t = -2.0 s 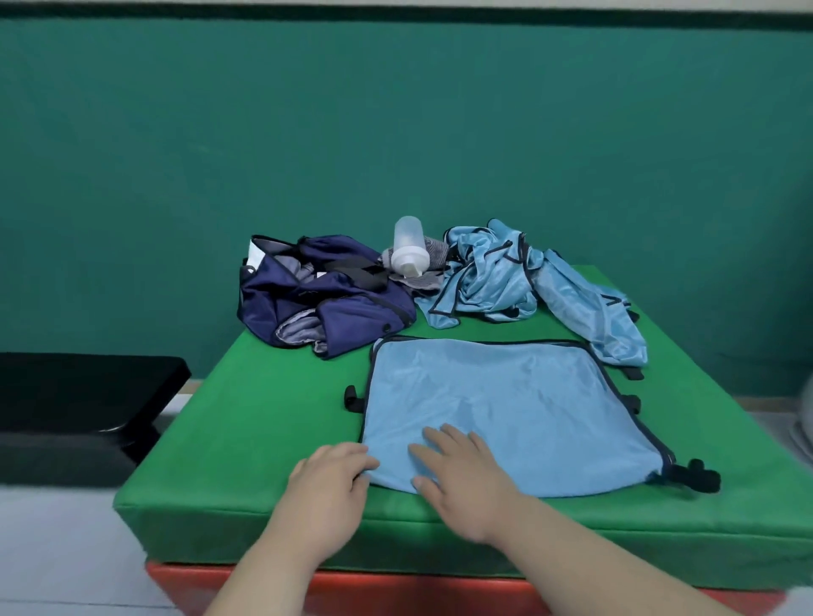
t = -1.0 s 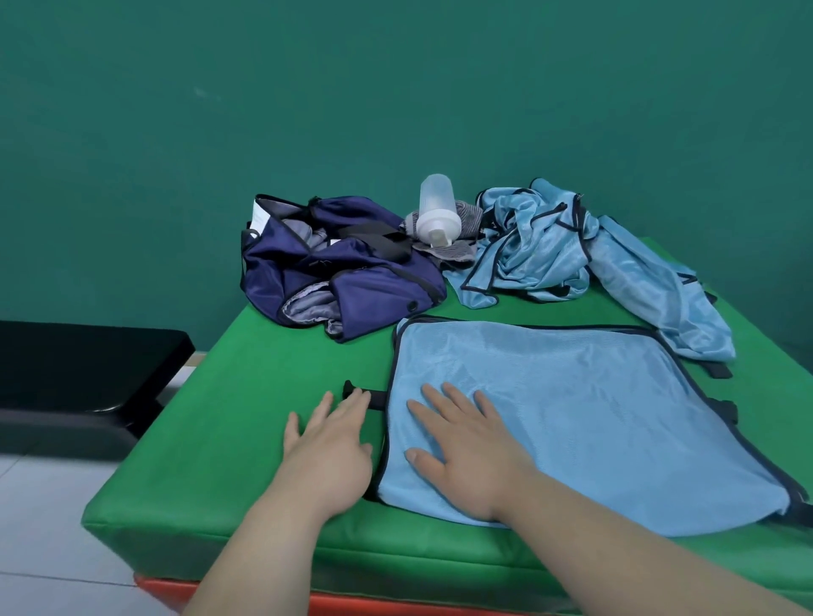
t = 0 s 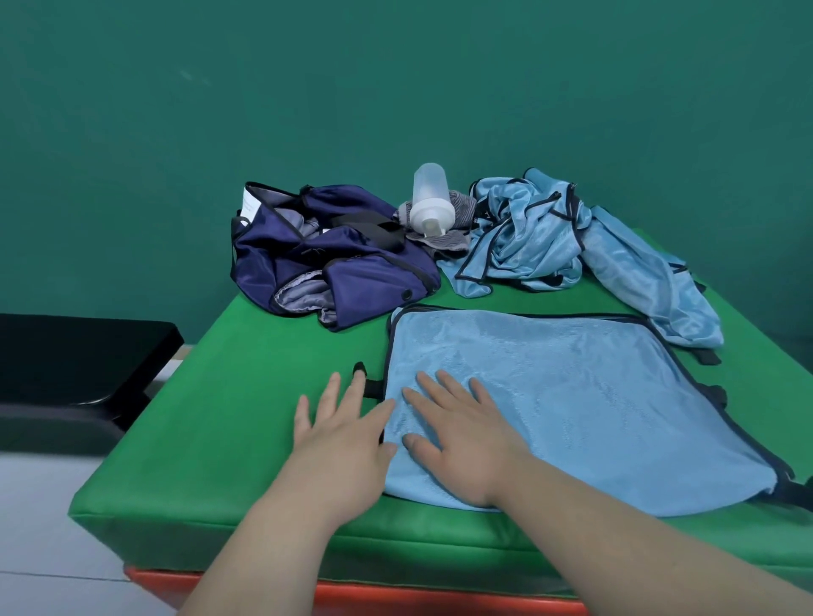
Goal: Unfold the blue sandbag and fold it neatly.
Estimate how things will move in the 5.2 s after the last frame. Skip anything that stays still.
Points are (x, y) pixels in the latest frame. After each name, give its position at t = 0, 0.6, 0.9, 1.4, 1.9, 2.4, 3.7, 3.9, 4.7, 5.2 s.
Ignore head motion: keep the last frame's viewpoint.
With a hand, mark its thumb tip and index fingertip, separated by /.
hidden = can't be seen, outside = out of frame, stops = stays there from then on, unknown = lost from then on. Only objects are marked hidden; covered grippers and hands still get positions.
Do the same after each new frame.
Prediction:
light blue sandbag with black trim and straps: (559, 406) (559, 406) (559, 406) (559, 406) (559, 395) (541, 394) (527, 408) stops
left hand: (395, 429)/(395, 384) (377, 453)/(390, 395) (428, 441)/(439, 385) (666, 447)/(659, 413) (712, 413)/(702, 375) (741, 432)/(705, 381) (755, 483)/(742, 432) (756, 484)/(743, 432) (760, 483)/(742, 432) (754, 483)/(719, 411)
right hand: (408, 431)/(406, 382) (434, 425)/(428, 410) (556, 413)/(546, 382) (767, 406)/(733, 380) (727, 404)/(749, 412) (777, 394)/(798, 410) outside/(802, 502) outside/(805, 500) outside outside/(804, 463)

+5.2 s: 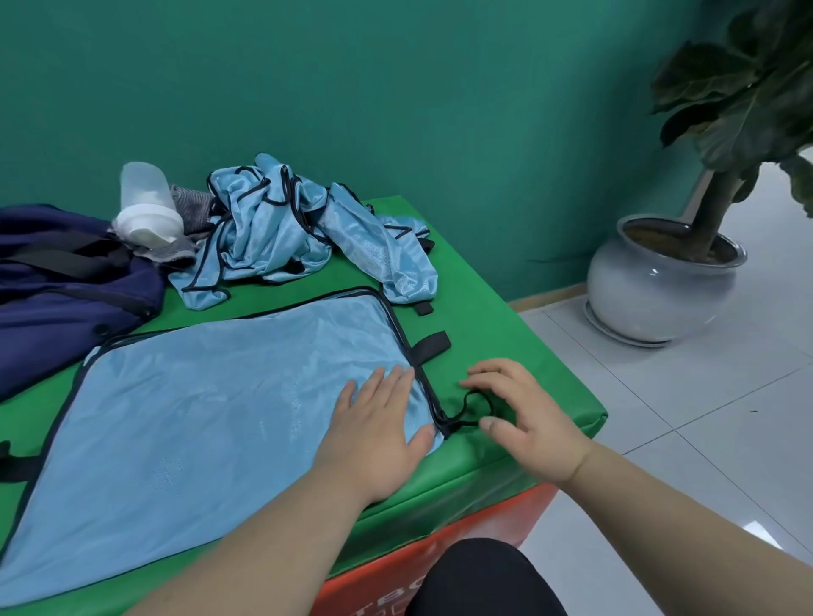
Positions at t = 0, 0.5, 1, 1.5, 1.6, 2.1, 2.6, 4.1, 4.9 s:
light blue sandbag with black trim and straps: (222, 425) (234, 417) (256, 407) (250, 401) (251, 402) (257, 417) (236, 489) (246, 440) (230, 458)
left hand: (429, 416)/(407, 360) (389, 432)/(374, 387) (110, 586)/(108, 540) (27, 584)/(32, 577) outside/(37, 568) outside/(12, 594) outside (85, 488)/(99, 423) (40, 571)/(46, 566)
right hand: (485, 417)/(462, 384) (444, 431)/(423, 417) (425, 461)/(404, 440) (429, 438)/(422, 422) (431, 434)/(423, 422) (456, 441)/(446, 444) (507, 464)/(496, 471) (303, 406)/(314, 354) (100, 439)/(71, 449)

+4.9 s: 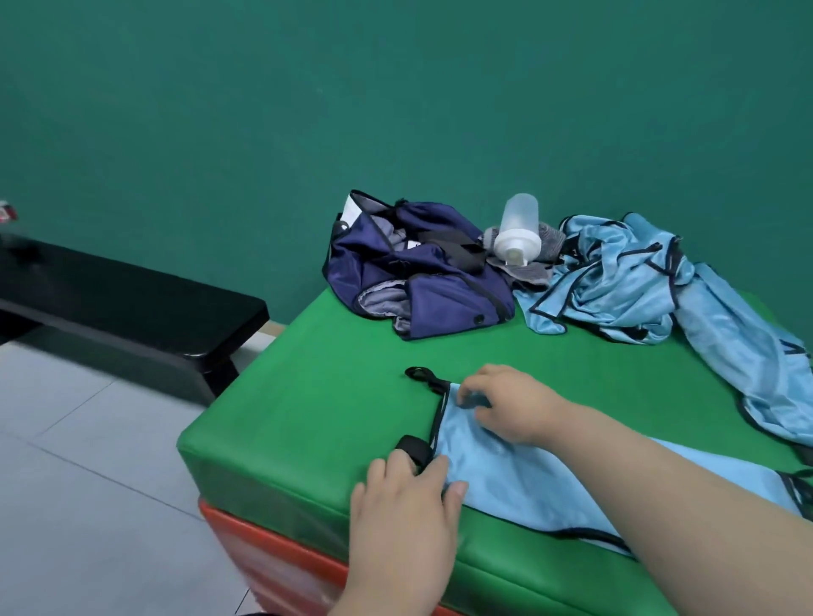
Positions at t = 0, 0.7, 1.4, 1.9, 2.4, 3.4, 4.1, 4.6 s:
light blue sandbag with black trim and straps: (559, 489) (544, 480) (549, 331) (599, 237) (556, 491) (534, 472) stops
left hand: (464, 499)/(449, 491) (410, 442)/(425, 424) (473, 219)/(504, 189) (520, 166)/(588, 132) (495, 563)/(531, 574) (470, 488)/(517, 491) (470, 431)/(482, 423) (469, 425)/(480, 428)
right hand: (481, 412)/(458, 406) (490, 389)/(468, 389) (583, 225)/(579, 198) (680, 212)/(697, 160) (614, 588)/(615, 585) (585, 547)/(575, 510) (522, 336)/(536, 352) (580, 396)/(584, 370)

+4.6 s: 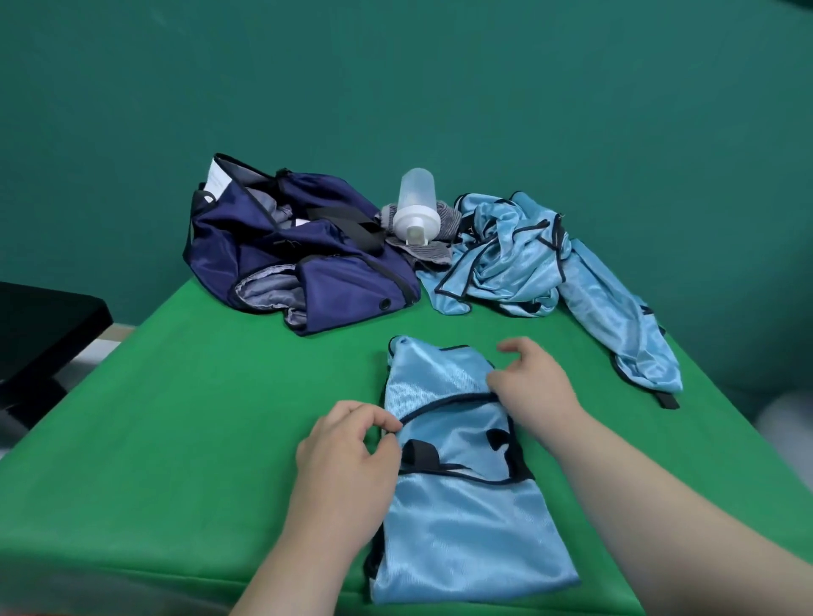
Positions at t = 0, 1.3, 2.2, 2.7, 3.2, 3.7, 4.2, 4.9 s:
light blue sandbag with black trim and straps: (457, 470) (450, 448) (451, 439) (447, 437) (457, 431) (457, 434) (453, 434) (462, 410)
left hand: (388, 429)/(402, 432) (422, 353)/(417, 330) (417, 356)/(425, 343) (411, 350)/(407, 328) (419, 358)/(436, 354) (436, 358)/(437, 329) (475, 341)/(473, 322) (460, 340)/(456, 320)
right hand: (497, 376)/(497, 349) (475, 377)/(485, 356) (479, 371)/(482, 349) (495, 360)/(496, 352) (507, 376)/(505, 357) (506, 354)/(505, 346) (486, 339)/(487, 344) (486, 334)/(495, 333)

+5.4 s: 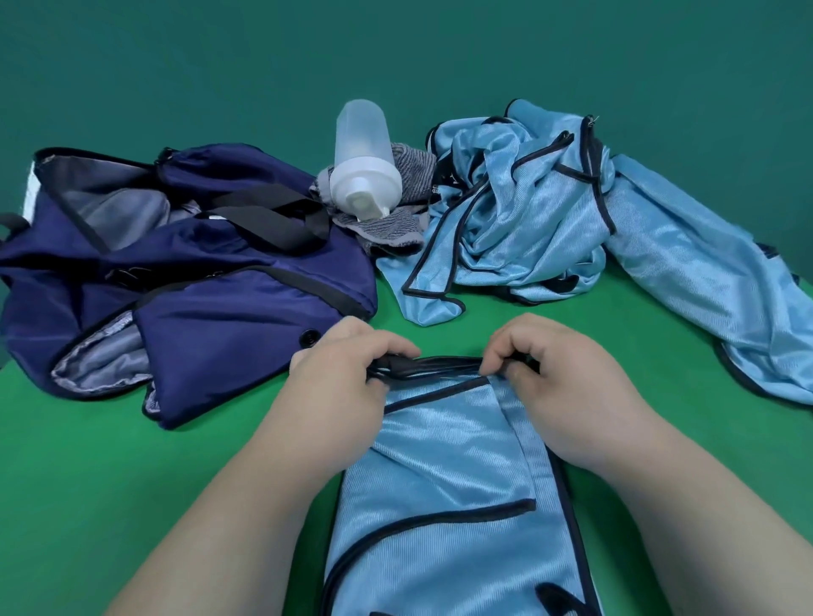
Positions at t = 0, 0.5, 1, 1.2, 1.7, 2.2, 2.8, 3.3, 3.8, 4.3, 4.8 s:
light blue sandbag with black trim and straps: (451, 527) (454, 526) (454, 522) (453, 517) (453, 517) (454, 520) (458, 523) (454, 554) outside outside outside
left hand: (376, 380)/(433, 355) (368, 390)/(385, 386) (372, 344)/(381, 359) (367, 359)/(381, 363) (360, 331)/(374, 342) (368, 343)/(390, 338) (398, 347)/(381, 364) (395, 349)/(369, 334) (316, 408)/(333, 398) outside outside
right hand: (510, 365)/(487, 380) (465, 385)/(482, 388) (491, 360)/(507, 376) (494, 357)/(507, 376) (497, 357)/(509, 371) (503, 358)/(517, 370) (510, 355)/(486, 352) (500, 357)/(488, 344) (608, 505)/(591, 465) outside/(549, 609) outside

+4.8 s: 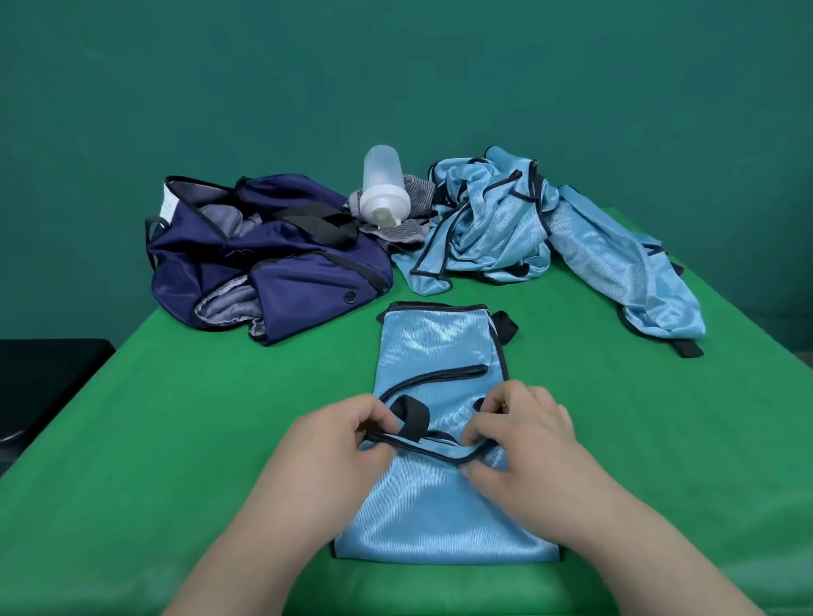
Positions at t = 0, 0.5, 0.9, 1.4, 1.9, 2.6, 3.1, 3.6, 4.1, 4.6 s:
light blue sandbag with black trim and straps: (438, 438) (452, 431) (457, 387) (445, 385) (446, 411) (460, 483) (459, 473) (457, 479) stops
left hand: (389, 443)/(400, 426) (407, 404)/(404, 384) (410, 300)/(409, 285) (393, 323)/(386, 296) (408, 331)/(414, 329) (410, 403)/(414, 396) (386, 385)/(424, 382) (392, 390)/(431, 381) (402, 382)/(420, 372) (406, 377)/(418, 371)
right hand: (454, 456)/(455, 441) (490, 432)/(510, 413) (477, 312)/(491, 295) (481, 332)/(479, 314) (472, 394)/(470, 358) (500, 410)/(501, 372) (497, 380)/(487, 354) (467, 398)/(454, 335) (493, 397)/(474, 354) (468, 395)/(464, 329)

